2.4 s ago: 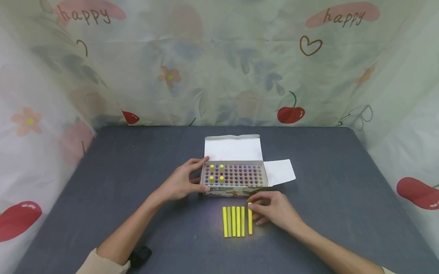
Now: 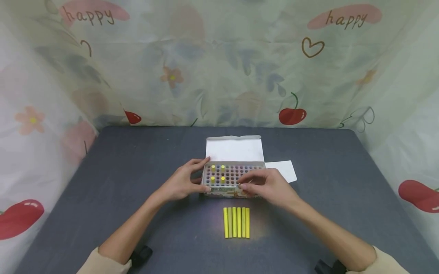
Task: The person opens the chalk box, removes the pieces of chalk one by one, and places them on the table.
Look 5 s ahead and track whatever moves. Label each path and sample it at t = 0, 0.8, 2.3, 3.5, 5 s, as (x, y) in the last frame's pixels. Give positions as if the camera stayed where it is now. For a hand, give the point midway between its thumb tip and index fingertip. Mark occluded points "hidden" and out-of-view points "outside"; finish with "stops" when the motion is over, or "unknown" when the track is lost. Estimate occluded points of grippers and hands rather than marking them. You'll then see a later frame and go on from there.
yellow chalk stick: (223, 180) (223, 180) (224, 178) (230, 168) (258, 205)
right hand: (239, 184) (227, 173) (222, 176) (233, 159) (254, 190)

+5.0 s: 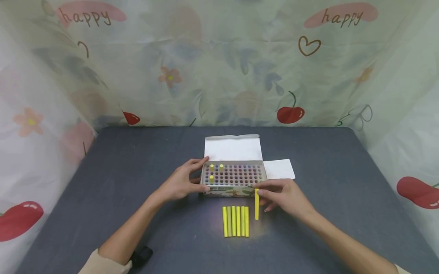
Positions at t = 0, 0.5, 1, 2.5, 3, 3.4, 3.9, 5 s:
yellow chalk stick: (257, 204) (255, 215) (253, 219) stops
right hand: (253, 189) (252, 198) (251, 202) (246, 196) (241, 184) (236, 174) (229, 162) (220, 168)

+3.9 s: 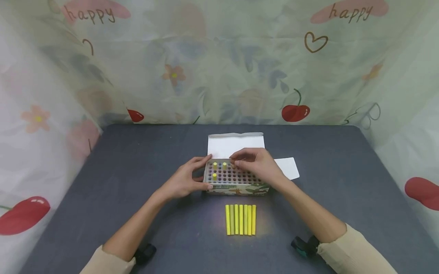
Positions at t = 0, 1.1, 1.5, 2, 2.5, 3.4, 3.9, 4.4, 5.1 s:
yellow chalk stick: (225, 165) (224, 166) (226, 165) (225, 164) (229, 158) (256, 183) (263, 202) (261, 216) (260, 220)
right hand: (232, 161) (223, 166) (225, 163) (225, 162) (230, 153) (255, 170) (259, 188) (258, 201) (257, 204)

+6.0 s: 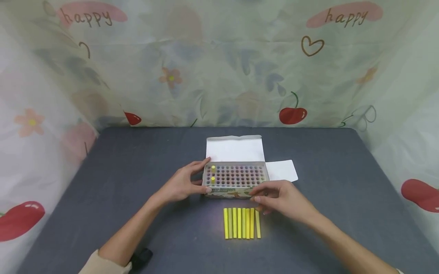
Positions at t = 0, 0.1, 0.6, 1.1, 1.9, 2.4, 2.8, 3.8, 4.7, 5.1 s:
yellow chalk stick: (213, 169) (213, 169) (213, 169) (213, 169) (214, 169) (216, 166) (218, 164) (238, 175) (260, 199) (265, 210)
right hand: (251, 197) (249, 193) (230, 173) (219, 165) (212, 168) (216, 163) (219, 160) (238, 164) (256, 185) (261, 195)

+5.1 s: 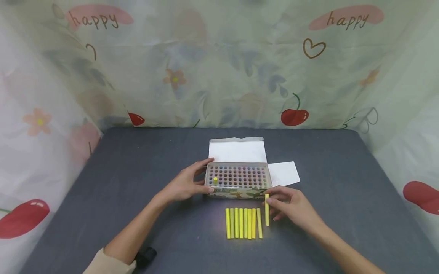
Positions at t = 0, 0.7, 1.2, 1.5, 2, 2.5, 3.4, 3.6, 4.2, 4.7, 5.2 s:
yellow chalk stick: (267, 210) (267, 219) (266, 222) stops
right hand: (263, 195) (263, 204) (262, 205) (262, 205) (261, 202) (253, 193) (225, 174) (221, 174) (215, 179) (215, 177) (218, 170)

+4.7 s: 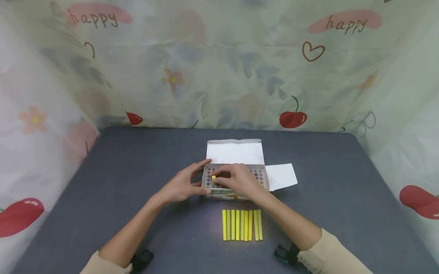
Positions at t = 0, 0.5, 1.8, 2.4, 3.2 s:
yellow chalk stick: (213, 180) (215, 176) (253, 191) (267, 209) (266, 223)
right hand: (212, 178) (215, 171) (250, 179) (262, 195) (262, 207)

